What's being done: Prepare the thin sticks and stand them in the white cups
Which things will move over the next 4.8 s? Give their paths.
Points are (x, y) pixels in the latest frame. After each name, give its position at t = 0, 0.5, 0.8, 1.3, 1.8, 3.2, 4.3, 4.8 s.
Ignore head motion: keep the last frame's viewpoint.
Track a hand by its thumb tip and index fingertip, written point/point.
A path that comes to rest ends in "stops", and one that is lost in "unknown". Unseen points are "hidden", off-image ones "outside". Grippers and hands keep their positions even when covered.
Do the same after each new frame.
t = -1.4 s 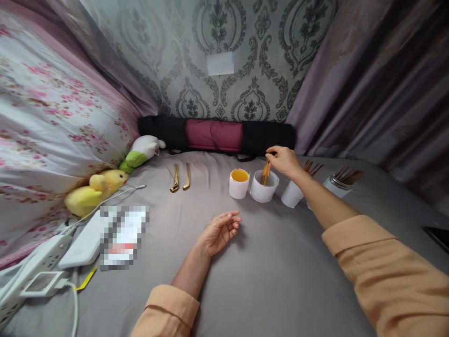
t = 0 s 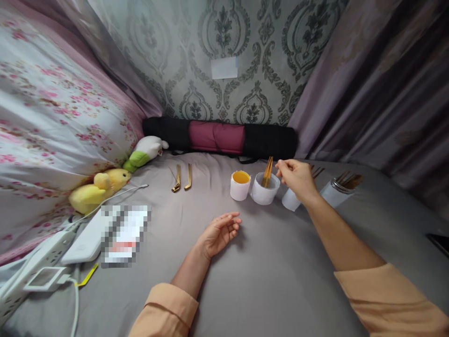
right hand: (279, 161)/(275, 167) (278, 179)/(273, 189) (268, 189)/(265, 201) (255, 203)/(252, 214) (252, 208)/(250, 217) (252, 209)/(251, 219) stops

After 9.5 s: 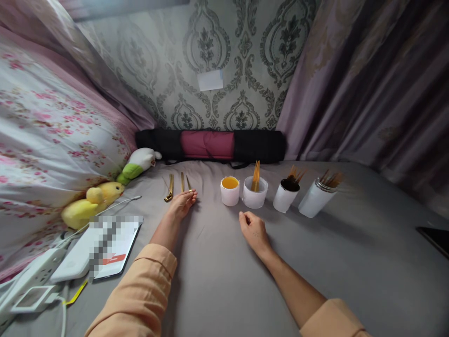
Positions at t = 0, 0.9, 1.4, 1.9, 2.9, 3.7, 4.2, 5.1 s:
thin gold metal stick: (189, 186) (199, 193) (201, 198) (213, 201) (240, 213) (238, 225) (241, 213) (242, 212)
left hand: (194, 194)/(195, 191) (208, 204)/(208, 201) (213, 218)/(215, 213) (221, 225)/(224, 218) (233, 238)/(240, 231) (235, 239)/(240, 235) (239, 242)/(240, 236) (232, 237)/(235, 233)
right hand: (242, 214)/(242, 225) (241, 214)/(243, 225) (240, 213)/(242, 225) (239, 215)/(239, 223) (244, 213)/(236, 216) stops

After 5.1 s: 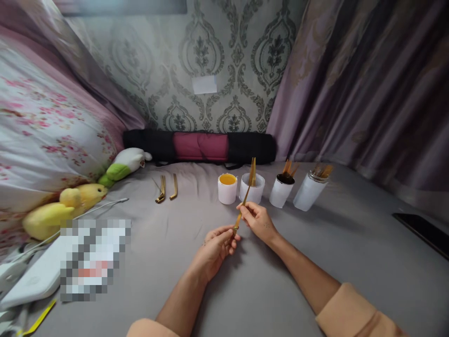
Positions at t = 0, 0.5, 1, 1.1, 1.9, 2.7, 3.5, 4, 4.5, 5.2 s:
thin gold metal stick: (243, 205) (242, 207) (243, 206) (243, 205) (266, 165) (263, 165) (258, 170) (255, 172) stops
left hand: (235, 231)/(237, 227) (233, 231)/(236, 228) (231, 229)/(232, 228) (231, 227)/(231, 228) (219, 221)/(223, 220) stops
right hand: (241, 207)/(237, 209) (250, 189)/(245, 191) (257, 175)/(255, 181) (258, 174)/(257, 181) (285, 133)/(284, 143) (270, 136)/(271, 143) (259, 153)/(258, 158) (258, 157)/(257, 161) stops

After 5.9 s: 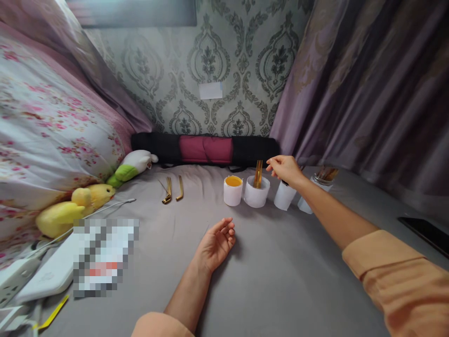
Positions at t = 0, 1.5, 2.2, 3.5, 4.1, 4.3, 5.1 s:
left hand: (227, 221)/(230, 220) (226, 221)/(230, 220) (227, 222)/(230, 220) (222, 214)/(221, 211) (206, 200)/(203, 202) (198, 200)/(197, 200) (183, 197)/(182, 197)
right hand: (269, 161)/(266, 164) (245, 199)/(244, 210) (246, 207)/(243, 217) stops

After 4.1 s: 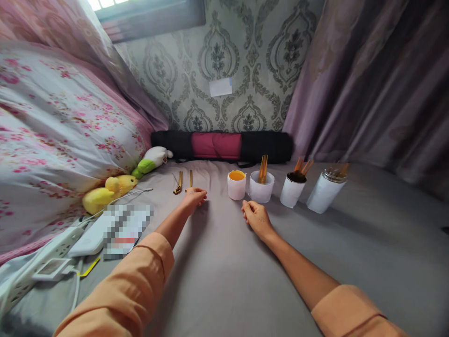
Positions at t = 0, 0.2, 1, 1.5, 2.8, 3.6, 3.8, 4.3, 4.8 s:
left hand: (210, 193)/(207, 194) (203, 192)/(202, 192) (191, 189)/(190, 189) (190, 188)/(187, 188) unknown

